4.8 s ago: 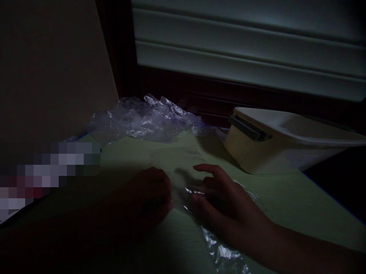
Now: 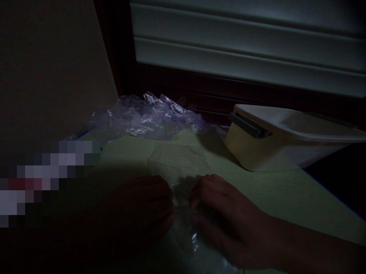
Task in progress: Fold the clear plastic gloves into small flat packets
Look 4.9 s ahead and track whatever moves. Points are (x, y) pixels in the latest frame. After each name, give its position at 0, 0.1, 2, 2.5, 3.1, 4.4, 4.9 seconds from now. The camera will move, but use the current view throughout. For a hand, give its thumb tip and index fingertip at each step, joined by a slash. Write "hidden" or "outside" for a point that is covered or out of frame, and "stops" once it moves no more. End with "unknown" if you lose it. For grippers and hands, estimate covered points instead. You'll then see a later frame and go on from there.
clear plastic glove: (182, 190) (182, 189) (180, 184) (180, 183) (179, 183) (179, 190) (178, 190)
left hand: (179, 213)/(168, 221) (181, 222)/(170, 224) (167, 197)/(178, 201) (165, 189)/(173, 185) (165, 190)/(165, 178) (170, 199)/(173, 196) (175, 210)/(176, 197)
right hand: (195, 213)/(191, 217) (193, 205)/(192, 217) (197, 220)/(181, 220) (196, 219)/(184, 225) (201, 207)/(186, 211) (207, 238)/(187, 230) (208, 243)/(191, 232)

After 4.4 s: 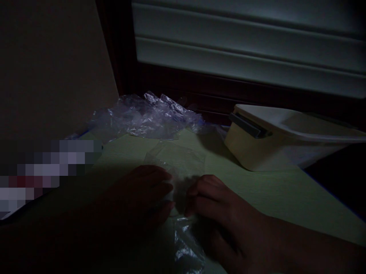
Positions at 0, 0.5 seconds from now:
left hand: (171, 198)/(173, 195) (175, 208)/(176, 195)

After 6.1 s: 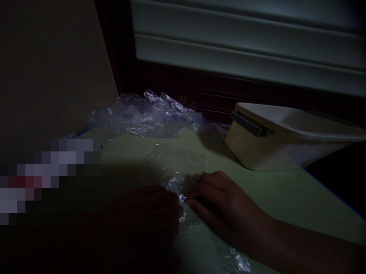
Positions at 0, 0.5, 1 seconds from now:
right hand: (190, 199)/(188, 205) (193, 219)/(190, 231) (194, 221)/(193, 234)

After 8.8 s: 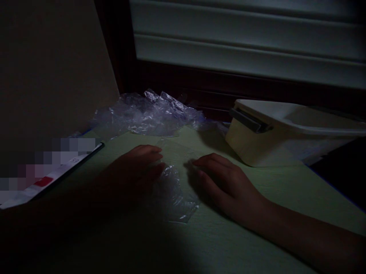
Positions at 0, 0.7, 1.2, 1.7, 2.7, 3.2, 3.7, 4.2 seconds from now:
clear plastic glove: (173, 180) (179, 189) (185, 205) (190, 204) (192, 189) (192, 192) (193, 199) (195, 199)
left hand: (164, 164)/(165, 163) (169, 187)/(165, 174) (175, 207)/(165, 195) (177, 193)/(169, 194) (161, 157)/(155, 143) unknown
right hand: (199, 173)/(188, 172) (206, 159)/(197, 156) (201, 160)/(198, 158) (203, 162)/(200, 162) (209, 146)/(215, 149) (206, 151)/(208, 144) (205, 160)/(204, 163) (213, 164)/(204, 165)

